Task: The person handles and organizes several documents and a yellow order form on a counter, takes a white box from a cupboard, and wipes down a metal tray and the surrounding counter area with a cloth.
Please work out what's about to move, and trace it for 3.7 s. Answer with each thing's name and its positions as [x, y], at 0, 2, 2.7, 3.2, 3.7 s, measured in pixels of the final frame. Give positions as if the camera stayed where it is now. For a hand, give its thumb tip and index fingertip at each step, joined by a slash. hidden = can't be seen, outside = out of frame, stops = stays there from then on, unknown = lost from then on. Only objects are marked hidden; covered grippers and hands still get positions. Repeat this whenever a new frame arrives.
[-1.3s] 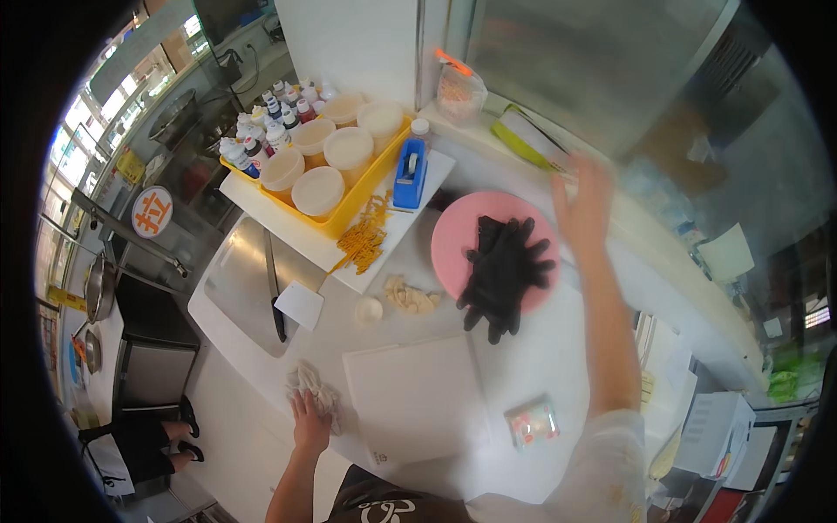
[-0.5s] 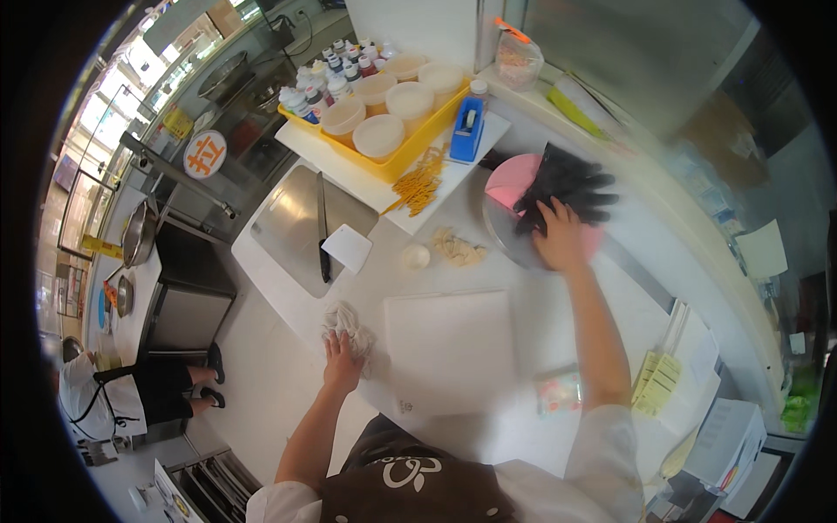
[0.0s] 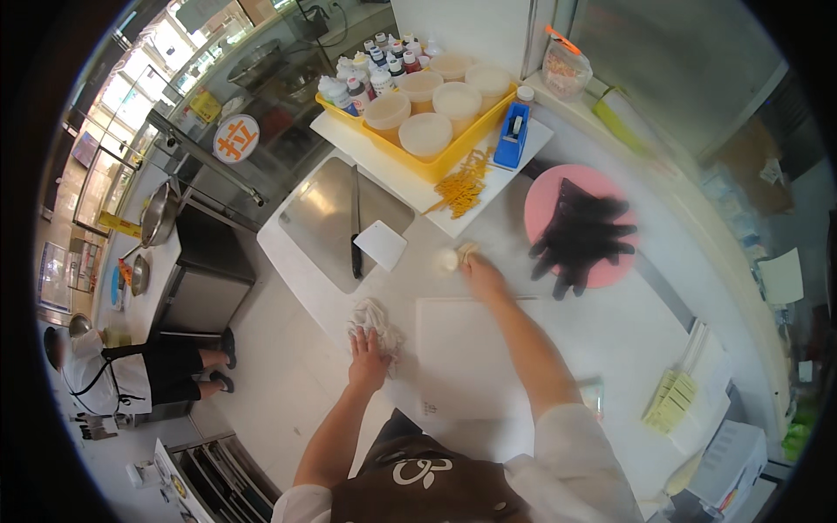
white cleaning cloth: [374, 326] hidden outside [558, 499] [606, 431]
left hand: [389, 359]/[371, 329] [522, 485]/[516, 473] outside/[541, 522] outside [427, 486]/[426, 477]
right hand: [464, 266]/[469, 262] outside outside/[568, 521] [561, 501]/[573, 481] [606, 423]/[626, 412]

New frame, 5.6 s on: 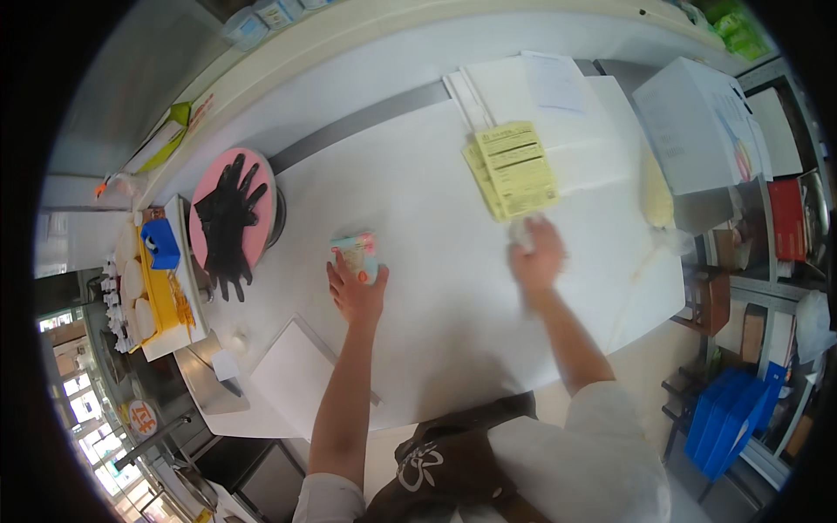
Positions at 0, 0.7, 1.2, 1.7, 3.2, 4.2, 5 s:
white cleaning cloth: [526, 238] [537, 219] [552, 220] [511, 231] [558, 217] [541, 214] [643, 263]
yellow order forms: [511, 170] [425, 181] stops
stack of white boards: [534, 118] [534, 118] [552, 121] [566, 110] [572, 128] [575, 131] [563, 115]
left hand: [383, 272]/[337, 254] [451, 197]/[430, 187] [518, 126]/[513, 142] [490, 106]/[497, 117] [508, 122]/[508, 133] [506, 130]/[512, 138] [397, 289]/[397, 281]
right hand: [522, 247]/[532, 223] [532, 237]/[544, 214] [544, 228]/[564, 204] [509, 244]/[503, 216] [582, 199]/[560, 185] [528, 215]/[535, 191] [634, 273]/[648, 257]

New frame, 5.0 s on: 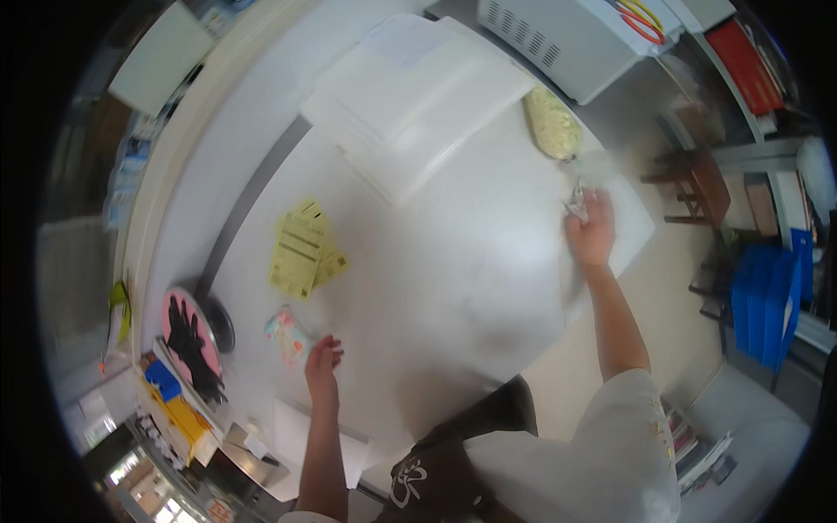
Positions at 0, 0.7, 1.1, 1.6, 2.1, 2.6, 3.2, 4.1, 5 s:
white cleaning cloth: [579, 205] [393, 424] [468, 332] [318, 457] [333, 459] outside outside [364, 439] [578, 327]
white square cake board: [314, 442] [326, 422] [335, 453] outside outside outside outside outside [376, 176]
left hand: [326, 347]/[329, 337] [358, 473]/[370, 467] [355, 501]/[351, 489] outside outside outside outside outside [328, 263]/[329, 235]
right hand: [573, 221]/[582, 195] [426, 428]/[405, 427] [480, 361]/[464, 341] [344, 465]/[326, 466] [348, 453]/[334, 463] outside outside [366, 438]/[352, 432] [575, 332]/[576, 314]

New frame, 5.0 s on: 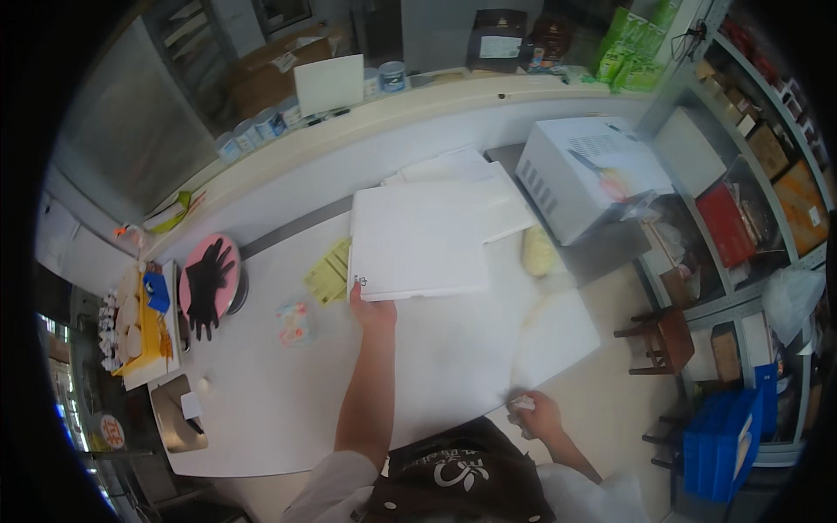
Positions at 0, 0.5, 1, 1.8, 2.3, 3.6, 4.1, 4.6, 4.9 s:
white cleaning cloth: [522, 407] [508, 396] [455, 357] [455, 356] [402, 384] [225, 378] [217, 385] [220, 431] [241, 462]
white square cake board: [418, 241] [423, 220] [411, 221] stops
yellow order forms: [332, 272] [332, 272] [340, 271] [417, 227] stops
small colorful packet: [294, 323] [294, 323] [294, 323] [294, 323] [293, 324] [256, 491] [220, 490] [212, 499] [208, 475]
small white cup: [204, 384] [204, 384] [204, 384] [204, 384] [204, 384] [204, 384] [202, 362] [195, 324] [192, 300]
left hand: [358, 283]/[366, 268] [388, 285]/[402, 295] [361, 294]/[340, 278] [420, 299]/[409, 276] [317, 341]/[286, 323] [278, 504]/[252, 489] [240, 505]/[222, 490] [231, 513]/[215, 499] [228, 488]/[208, 468]
right hand: [519, 409]/[523, 397] [505, 398]/[507, 385] [454, 368]/[449, 345] [454, 367]/[450, 344] [402, 390]/[398, 369] [228, 387]/[220, 370] [223, 396]/[213, 385] [227, 445]/[212, 427] [252, 475]/[233, 462]

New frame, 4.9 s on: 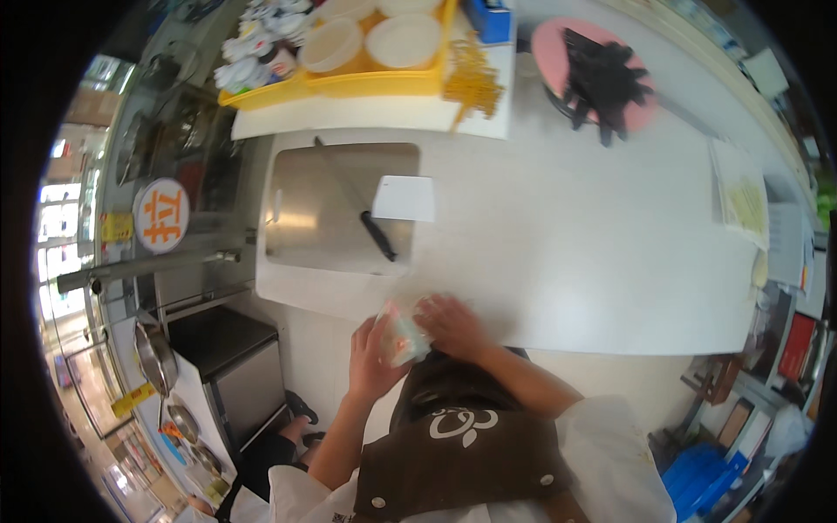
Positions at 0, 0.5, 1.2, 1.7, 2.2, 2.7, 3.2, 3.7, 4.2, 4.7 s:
white cleaning cloth: [429, 309] [646, 338] [542, 311] [549, 308] [460, 282] [445, 249] [462, 264] [452, 295] [461, 285] [465, 296]
small colorful packet: [404, 336] [559, 242] stops
white plastic scraper: [404, 199] [404, 199] [426, 204] [428, 200] [448, 249] [367, 277] [425, 305] [387, 208] [572, 120] [575, 53]
left hand: [412, 356]/[390, 317] [548, 268]/[556, 224] [424, 216]/[410, 180] [421, 217]/[401, 183] [439, 276]/[446, 277] [377, 301]/[387, 293] [415, 308]/[421, 307] [380, 230]/[394, 233] [462, 290]/[466, 280] [406, 283]/[396, 286]
right hand: [443, 333]/[425, 310] [643, 337]/[661, 326] [536, 335]/[530, 303] [538, 330]/[531, 300] [461, 307]/[455, 272] [440, 249]/[444, 229] [473, 247]/[458, 243] [469, 257]/[470, 242] [591, 137]/[581, 149] [551, 171]/[551, 149]

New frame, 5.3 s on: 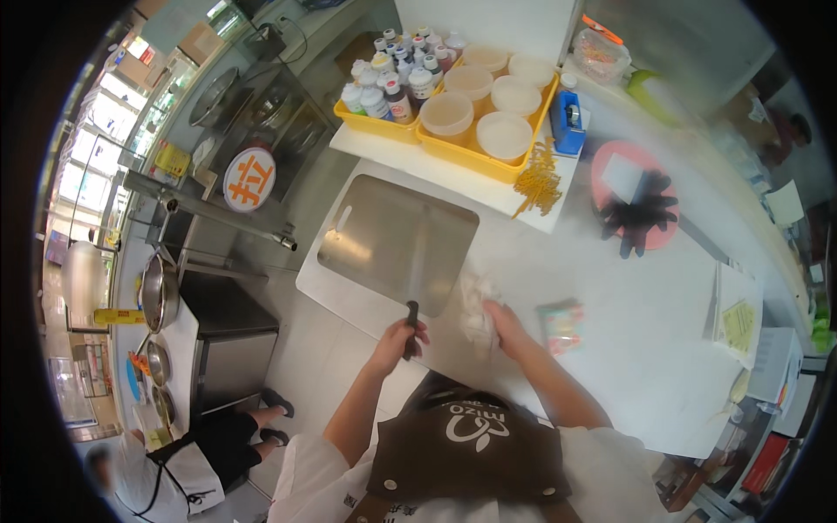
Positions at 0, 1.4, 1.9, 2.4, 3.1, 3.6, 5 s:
white cleaning cloth: [477, 309] [449, 332] [452, 231] [443, 220] [381, 294] [366, 268] [481, 236]
long black-handled knife: [417, 278] [348, 342] [359, 327] [327, 304] [356, 248] [339, 238] [359, 245]
left hand: [410, 330]/[421, 327] [362, 411]/[369, 421] [359, 398]/[365, 408] [331, 376]/[332, 385] [344, 300]/[337, 295] [337, 296]/[331, 278] [337, 295]/[331, 271]
right hand: [479, 306]/[473, 303] [440, 357]/[427, 342] [441, 252]/[442, 227] [425, 242]/[424, 216] [376, 318]/[361, 294] [348, 291]/[336, 273] [460, 231]/[476, 214]

